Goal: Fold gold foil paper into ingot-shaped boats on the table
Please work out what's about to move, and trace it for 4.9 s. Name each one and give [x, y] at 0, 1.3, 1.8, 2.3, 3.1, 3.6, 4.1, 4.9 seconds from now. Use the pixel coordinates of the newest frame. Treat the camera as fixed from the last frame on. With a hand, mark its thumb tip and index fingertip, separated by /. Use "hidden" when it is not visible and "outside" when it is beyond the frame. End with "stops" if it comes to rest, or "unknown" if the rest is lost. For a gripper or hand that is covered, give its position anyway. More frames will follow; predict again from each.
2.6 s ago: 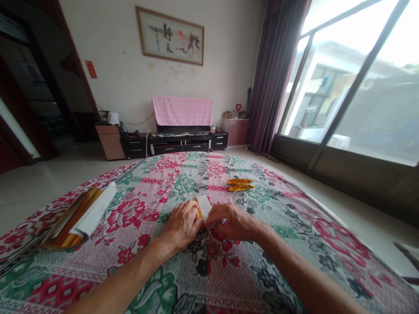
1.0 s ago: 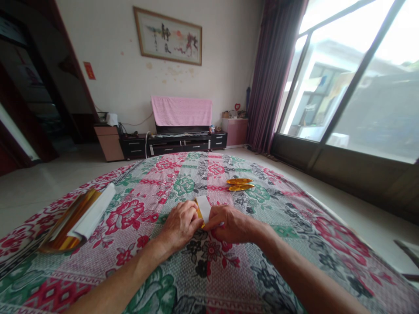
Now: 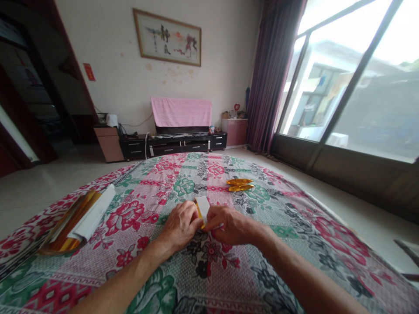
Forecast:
left hand: [200, 217]/[197, 220] [197, 217]/[195, 222] [195, 215]/[195, 221] [188, 219]/[192, 224] [195, 220]/[192, 223] [189, 219]/[195, 218] [194, 217]/[195, 218] [195, 221]/[196, 217]

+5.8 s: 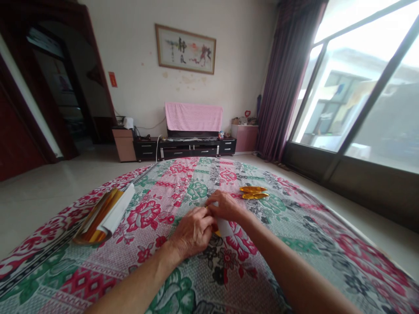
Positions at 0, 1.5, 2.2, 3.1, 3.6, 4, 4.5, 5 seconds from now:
gold foil sheet with white backing: [217, 225] [214, 216] [212, 220] [217, 221] stops
left hand: [212, 226]/[217, 227] [199, 213]/[206, 212] [203, 216]/[208, 221] [209, 214]/[219, 215] [211, 213]/[217, 215] stops
right hand: [211, 205]/[208, 208] [225, 207]/[222, 207] [225, 216]/[218, 217] [229, 218]/[217, 221] [231, 219]/[220, 222] [232, 222]/[219, 220] [232, 224]/[222, 223] [233, 221]/[219, 214]

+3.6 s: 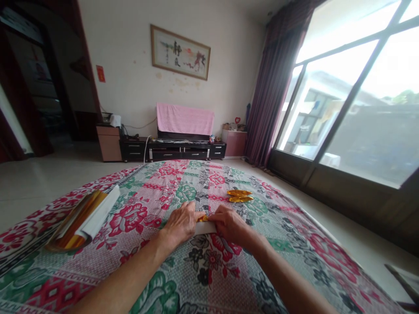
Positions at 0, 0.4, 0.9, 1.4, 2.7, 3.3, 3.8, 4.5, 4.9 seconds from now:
left hand: [198, 216]/[205, 217] [198, 217]/[203, 218] [198, 219]/[206, 219] [199, 219]/[204, 218] [186, 218]/[193, 218] [192, 221]/[195, 222] [192, 225]/[194, 225] stops
right hand: [217, 221]/[207, 224] [218, 224]/[206, 223] [219, 226]/[208, 225] [219, 223]/[206, 216] [220, 218]/[212, 210] [208, 235]/[197, 230] [205, 230]/[201, 235] [201, 224]/[201, 228] [200, 225]/[201, 228]

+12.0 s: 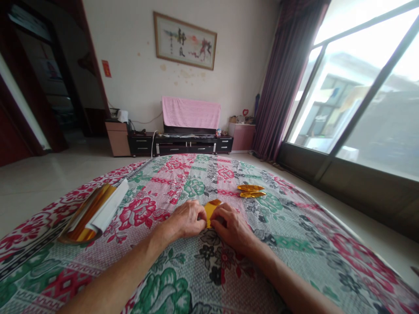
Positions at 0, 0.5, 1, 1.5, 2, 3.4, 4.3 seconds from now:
left hand: [203, 221]/[204, 224] [203, 222]/[204, 223] [203, 222]/[204, 224] [203, 222]/[204, 224] [204, 221]/[204, 222] [195, 206]/[200, 206] [213, 215]/[214, 211]
right hand: [216, 221]/[213, 222] [212, 223]/[212, 223] [220, 219]/[213, 223] [218, 221]/[213, 221] [225, 211]/[216, 206] [231, 210]/[221, 209] [227, 212]/[217, 208]

